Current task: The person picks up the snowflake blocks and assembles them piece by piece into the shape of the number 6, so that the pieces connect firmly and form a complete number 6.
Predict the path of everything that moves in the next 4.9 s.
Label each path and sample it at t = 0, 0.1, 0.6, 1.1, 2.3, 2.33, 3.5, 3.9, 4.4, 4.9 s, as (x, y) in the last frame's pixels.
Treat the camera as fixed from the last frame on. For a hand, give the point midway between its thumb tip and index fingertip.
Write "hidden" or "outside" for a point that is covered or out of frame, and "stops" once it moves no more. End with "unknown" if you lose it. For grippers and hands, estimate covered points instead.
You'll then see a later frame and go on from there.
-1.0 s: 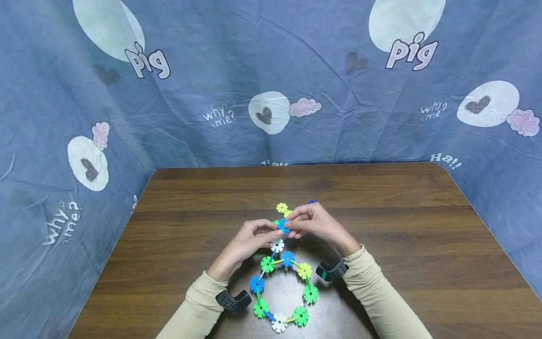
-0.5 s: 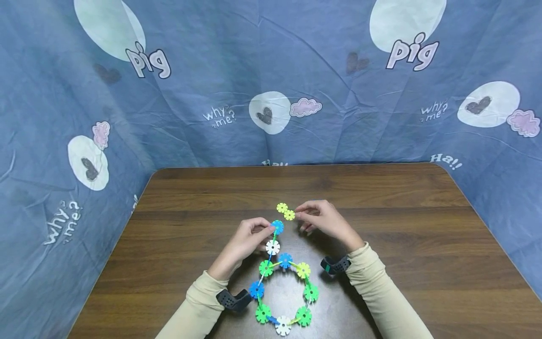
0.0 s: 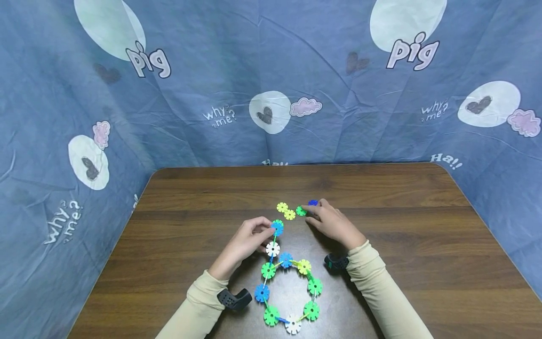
green snowflake block: (301, 211) (302, 212) (302, 224) (290, 219) (285, 225) (285, 225) (281, 224) stops
green snowflake block: (277, 222) (277, 222) (277, 222) (277, 222) (277, 222) (277, 222) hidden (277, 236) (280, 238) (291, 216)
right hand: (296, 212) (295, 213) (295, 223) (285, 220) (277, 224) (277, 224) (269, 224) (272, 229) (268, 238) (284, 212)

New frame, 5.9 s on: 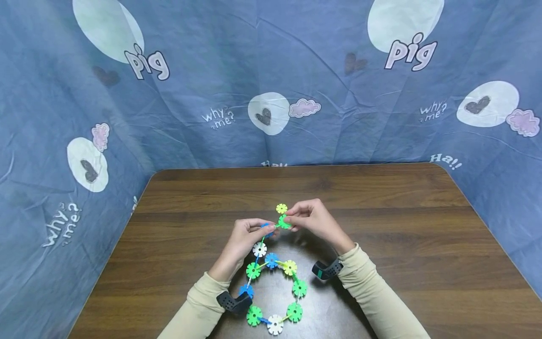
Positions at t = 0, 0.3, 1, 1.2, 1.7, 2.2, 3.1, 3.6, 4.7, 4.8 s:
multicolored snowflake block assembly: (272, 261) (270, 260) (276, 275) stops
green snowflake block: (274, 227) (273, 226) (270, 235) (268, 236) (264, 235) stops
green snowflake block: (284, 222) (283, 221) (278, 229) (275, 228) (270, 227) stops
yellow snowflake block: hidden hidden hidden hidden (288, 215) (288, 224) (282, 228) stops
right hand: (277, 219) (275, 218) (270, 220) (274, 216) (279, 215) (281, 223) (276, 231) (273, 230) (272, 208) (272, 209)

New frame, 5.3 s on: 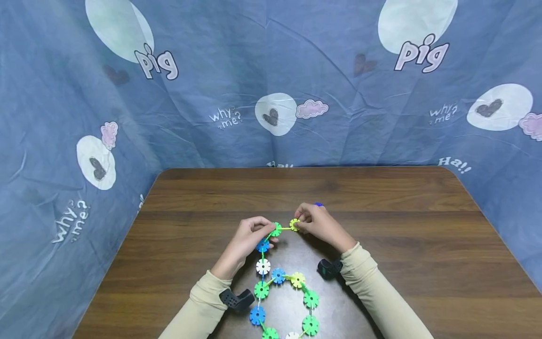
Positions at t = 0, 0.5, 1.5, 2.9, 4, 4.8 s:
dark blue snowflake block: (319, 205) (319, 205) (319, 205) (319, 205) (318, 215) (304, 227)
right hand: (286, 222) (291, 224) (288, 227) (294, 215) (308, 215) (296, 228)

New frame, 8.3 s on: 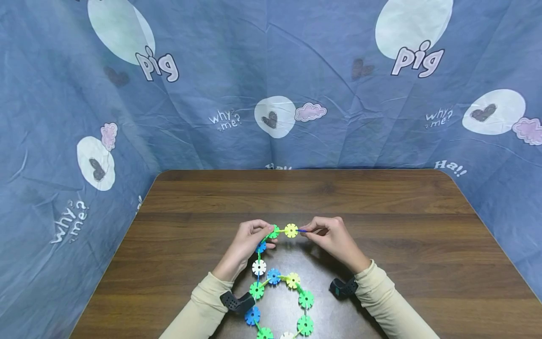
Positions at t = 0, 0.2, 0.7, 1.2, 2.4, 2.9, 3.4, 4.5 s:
multicolored snowflake block assembly: (274, 276) (274, 278) (274, 278) (274, 278) (273, 274) (274, 268) (276, 262) (285, 235)
green snowflake block: (266, 238) (266, 239) (267, 240) (267, 240) (266, 235) (266, 232) (267, 228) (277, 210)
green snowflake block: (274, 232) (274, 232) (275, 233) (275, 233) (274, 228) (273, 226) (274, 223) (283, 207)
yellow snowflake block: (282, 231) (282, 231) (283, 232) (283, 233) (283, 228) (282, 226) (283, 223) (292, 206)
yellow snowflake block: (291, 231) (292, 231) (293, 232) (293, 233) (292, 228) (292, 228) (291, 223) (300, 207)
dark blue snowflake block: (302, 231) (303, 232) (304, 232) (304, 233) (302, 228) (302, 229) (301, 225) (309, 208)
right hand: (295, 232) (296, 233) (296, 235) (296, 236) (292, 229) (295, 231) (288, 267) (297, 236)

